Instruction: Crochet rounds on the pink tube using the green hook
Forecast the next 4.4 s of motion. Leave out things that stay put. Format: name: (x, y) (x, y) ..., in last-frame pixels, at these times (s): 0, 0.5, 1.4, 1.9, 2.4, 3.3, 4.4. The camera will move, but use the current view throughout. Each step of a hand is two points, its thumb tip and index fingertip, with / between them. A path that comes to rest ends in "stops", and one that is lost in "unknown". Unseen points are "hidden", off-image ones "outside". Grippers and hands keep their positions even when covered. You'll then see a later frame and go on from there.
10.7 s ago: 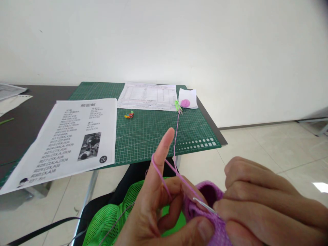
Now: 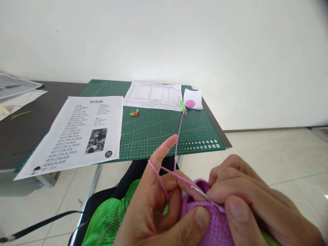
pink crocheted tube: (211, 220) (213, 215) (198, 229) (192, 223) (186, 223) (185, 215) (186, 231)
green crochet hook: (259, 231) (282, 217) (255, 210) (251, 226) (234, 233) outside hidden
pink yarn strand: (164, 169) (141, 168) (166, 167) (155, 184) (170, 177) (161, 169) (161, 168)
left hand: (213, 203)/(176, 141) (123, 165)/(116, 196) (154, 162)/(162, 152) (162, 200)/(169, 222) (185, 208)/(177, 171) (192, 212)/(171, 160) (196, 216)/(174, 156)
right hand: (213, 236)/(211, 214) (222, 199)/(224, 211) (199, 181)/(208, 216) (200, 185)/(203, 213) (196, 189)/(197, 216) (195, 209)/(188, 221) unknown

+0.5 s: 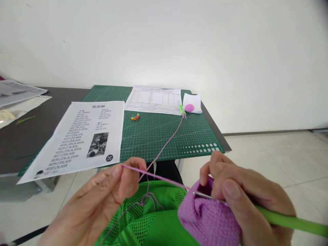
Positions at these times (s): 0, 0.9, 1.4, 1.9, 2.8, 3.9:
pink crocheted tube: (209, 217) (196, 233) (190, 227) (184, 226) (182, 218) (183, 232)
green crochet hook: (272, 217) (250, 213) (246, 228) (229, 235) outside outside
pink yarn strand: (141, 172) (165, 170) (154, 188) (169, 180) (160, 173) (160, 172)
left hand: (124, 169)/(117, 199) (154, 166)/(162, 156) (161, 203)/(168, 226) (183, 211)/(175, 174) (189, 215)/(170, 163) (192, 218)/(173, 159)
right hand: (216, 201)/(220, 213) (196, 184)/(206, 219) (198, 188)/(201, 216) (193, 193)/(195, 219) (192, 211)/(186, 224) (178, 245)/(182, 224)

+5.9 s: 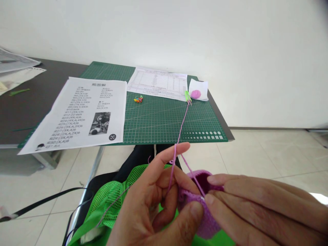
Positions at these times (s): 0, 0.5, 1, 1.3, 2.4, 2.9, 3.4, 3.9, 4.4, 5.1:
pink crocheted tube: (204, 205) (204, 207) (203, 210) (205, 215) (211, 221) (206, 213) (209, 221) (211, 223) (209, 217) (209, 214)
green crochet hook: hidden hidden (234, 228) (233, 228) hidden hidden (243, 240) (244, 240) (242, 237) (240, 231)

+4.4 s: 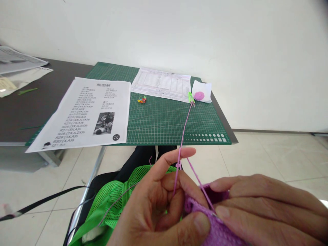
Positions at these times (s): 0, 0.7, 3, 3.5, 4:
pink crocheted tube: (215, 222) (215, 219) (209, 204) (221, 218) (203, 187)
green crochet hook: (249, 244) (247, 238) hidden hidden (234, 222)
left hand: (220, 215)/(198, 153) (220, 209)/(196, 152) (208, 200)/(190, 153) (220, 207)/(195, 153) (211, 190)/(182, 147)
right hand: (223, 245)/(216, 221) (223, 239)/(206, 217) (246, 232)/(211, 208) (227, 228)/(216, 212) (217, 208)/(209, 199)

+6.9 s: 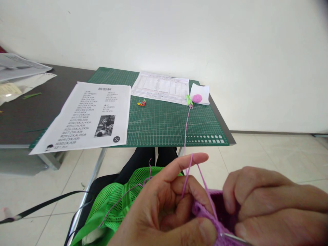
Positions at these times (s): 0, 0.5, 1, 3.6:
pink crocheted tube: (219, 219) (218, 215) (223, 218) (229, 225)
green crochet hook: (238, 239) (242, 235) (244, 232) (248, 241)
left hand: (233, 227)/(207, 158) (229, 224)/(209, 155) (225, 223)/(205, 155) (229, 229)/(208, 159)

